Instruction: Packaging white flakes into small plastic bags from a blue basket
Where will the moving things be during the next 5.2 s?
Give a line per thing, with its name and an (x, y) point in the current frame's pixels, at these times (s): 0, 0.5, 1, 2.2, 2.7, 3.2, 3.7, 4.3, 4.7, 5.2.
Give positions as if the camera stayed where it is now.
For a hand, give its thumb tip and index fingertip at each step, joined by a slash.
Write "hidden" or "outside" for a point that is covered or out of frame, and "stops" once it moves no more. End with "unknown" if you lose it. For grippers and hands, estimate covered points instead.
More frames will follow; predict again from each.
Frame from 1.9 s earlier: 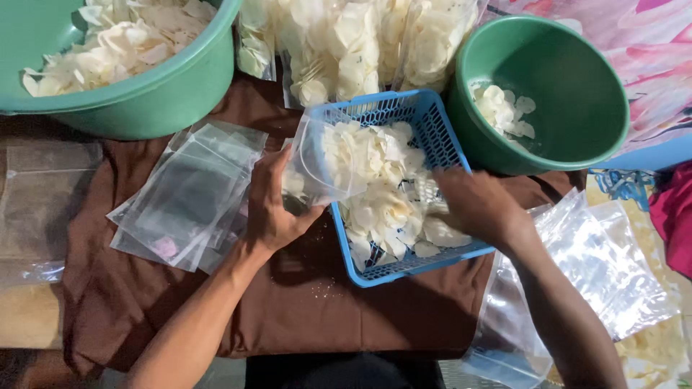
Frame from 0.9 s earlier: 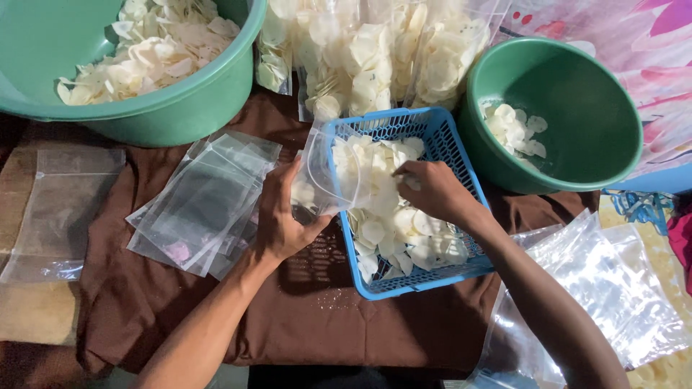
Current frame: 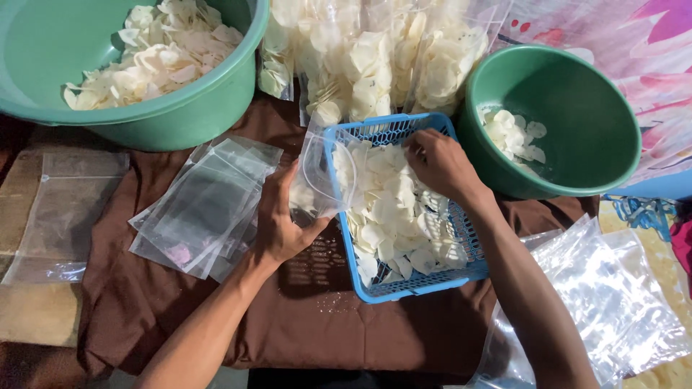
white flake: hidden hidden hidden hidden hidden (394, 136) (345, 181) hidden hidden hidden
right hand: (408, 155)/(407, 150) (391, 162)/(387, 159) (358, 143)/(357, 142) (411, 181)/(407, 179) (411, 202)/(407, 193) (412, 133)/(417, 122) (338, 160)/(360, 140) (400, 192)/(398, 181) (395, 181)/(391, 170) (395, 157)/(392, 147)

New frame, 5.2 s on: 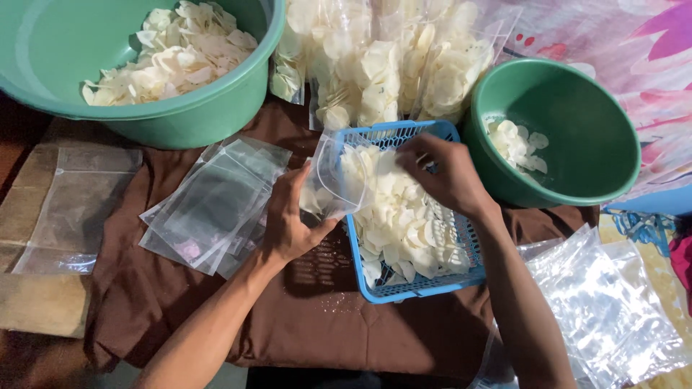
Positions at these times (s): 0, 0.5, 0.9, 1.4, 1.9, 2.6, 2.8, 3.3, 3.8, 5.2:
white flake: hidden hidden hidden hidden hidden hidden (399, 158) (400, 150) (402, 157) (364, 139)
right hand: (402, 162)/(399, 153) (379, 139)/(375, 137) (398, 126)/(391, 122) (376, 223)/(369, 179) (400, 164)/(392, 146) (399, 178)/(402, 170) (407, 158)/(408, 158) (407, 149)/(408, 141) (403, 171)/(403, 149) (374, 143)/(378, 137)

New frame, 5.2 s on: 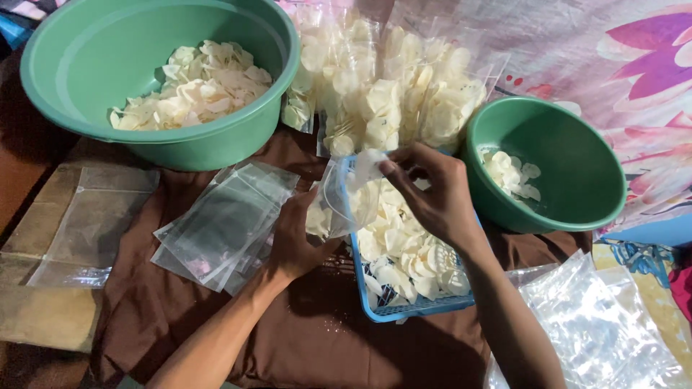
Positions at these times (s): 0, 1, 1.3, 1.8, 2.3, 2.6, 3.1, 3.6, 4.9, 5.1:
clear plastic zip bag with white flakes: (338, 202) (339, 199) (337, 204) (339, 204) (344, 201) (342, 200) (344, 203) (343, 202) (326, 187) (310, 188)
left hand: (344, 231)/(319, 188) (348, 234)/(321, 186) (347, 235)/(324, 186) (351, 234)/(324, 188) (351, 235)/(325, 188) (352, 235)/(324, 187) (350, 237)/(325, 189) (349, 236)/(324, 190) (350, 228)/(322, 189) (340, 222)/(305, 183)
right hand: (378, 169)/(382, 163) (391, 231)/(397, 226) (417, 164)/(417, 155) (407, 176)/(409, 180) (413, 243)/(426, 220) (433, 211)/(435, 190) (418, 250)/(420, 247) (435, 243)/(440, 241) (398, 177)/(399, 166) (383, 223)/(377, 212)

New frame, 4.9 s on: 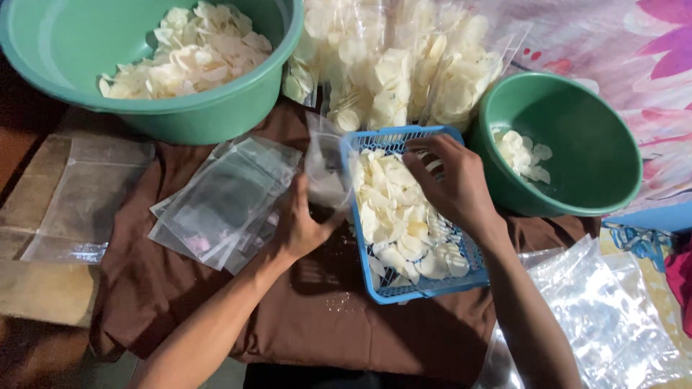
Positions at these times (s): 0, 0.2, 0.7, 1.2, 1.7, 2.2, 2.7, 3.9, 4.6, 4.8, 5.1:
clear plastic zip bag with white flakes: (328, 168) (311, 168) (328, 171) (305, 175) (335, 179) (342, 181) (348, 185) (346, 181) stops
white flake: hidden hidden hidden (387, 171) (385, 166) (398, 159) (379, 192) hidden hidden hidden hidden
left hand: (353, 211)/(323, 169) (342, 205)/(305, 163) (345, 210)/(315, 173) (341, 211)/(293, 165) (342, 213)/(317, 164) (345, 215)/(324, 167) stops
right hand: (406, 158)/(407, 146) (387, 206)/(382, 195) (393, 173)/(398, 173) (400, 172)/(398, 164) (399, 173)/(400, 155) (417, 156)/(413, 152) (384, 172)/(380, 161) (370, 216)/(378, 190) (392, 195)/(391, 182) (376, 211)/(374, 195) (403, 194)/(408, 188)

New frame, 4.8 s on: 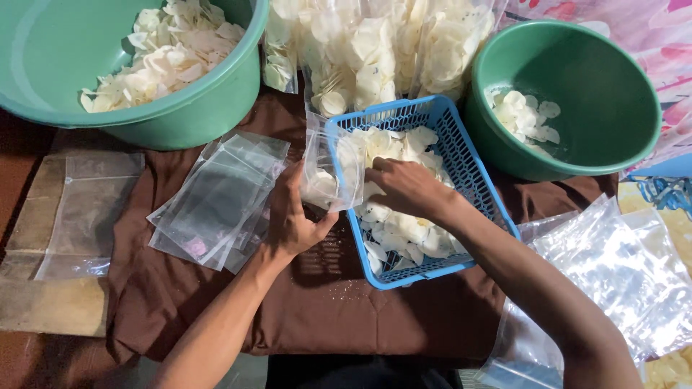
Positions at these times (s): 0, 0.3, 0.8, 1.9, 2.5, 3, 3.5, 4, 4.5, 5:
clear plastic zip bag with white flakes: (330, 168) (331, 170) (332, 170) (331, 172) (330, 173) (293, 166) (321, 167) (324, 166) (329, 174) (331, 175)
left hand: (337, 204)/(307, 162) (337, 203)/(309, 160) (339, 202)/(310, 159) (336, 205)/(309, 159) (334, 205)/(309, 161) (329, 196)/(285, 159) (333, 204)/(305, 166) (335, 204)/(304, 164) stops
right hand: (371, 196)/(369, 181) (395, 177)/(401, 169) (389, 213)/(379, 202) (397, 133)/(403, 120) (340, 137)/(340, 112) (413, 227)/(411, 182) (403, 162)/(404, 162) (389, 192)/(387, 183) (379, 199)/(378, 194) (384, 127)/(393, 121)

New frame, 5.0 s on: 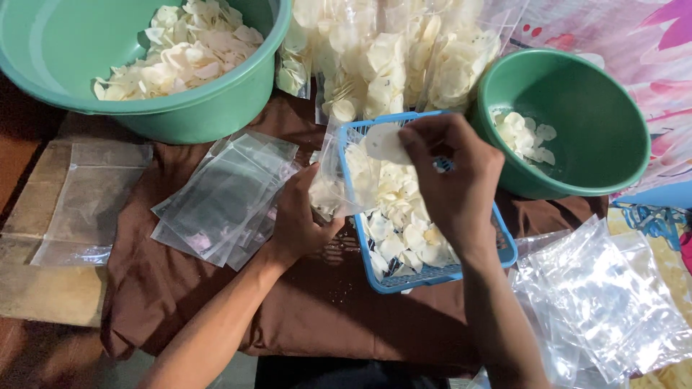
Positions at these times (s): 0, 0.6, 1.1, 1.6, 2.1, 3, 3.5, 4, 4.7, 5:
clear plastic zip bag with white flakes: (338, 178) (342, 180) (343, 177) (342, 173) (341, 178) (340, 175) (285, 189) (302, 174) (318, 170) (320, 171)
white flake: (387, 143) (371, 151) hidden hidden hidden hidden hidden hidden hidden hidden
left hand: (339, 210)/(318, 163) (340, 208)/(321, 166) (345, 208)/(322, 163) (344, 207)/(318, 163) (342, 208)/(318, 163) (343, 203)/(297, 147) (328, 198)/(272, 156) (338, 196)/(296, 162) (344, 205)/(303, 164) (344, 205)/(305, 164)
right hand: (400, 134)/(411, 128) (386, 139)/(384, 137) (412, 137)/(407, 138) (379, 154)/(382, 152) (395, 140)/(396, 135) (397, 165)/(383, 151) (418, 166)/(422, 160) (408, 181)/(406, 169) (378, 158)/(367, 142) (404, 175)/(392, 182)

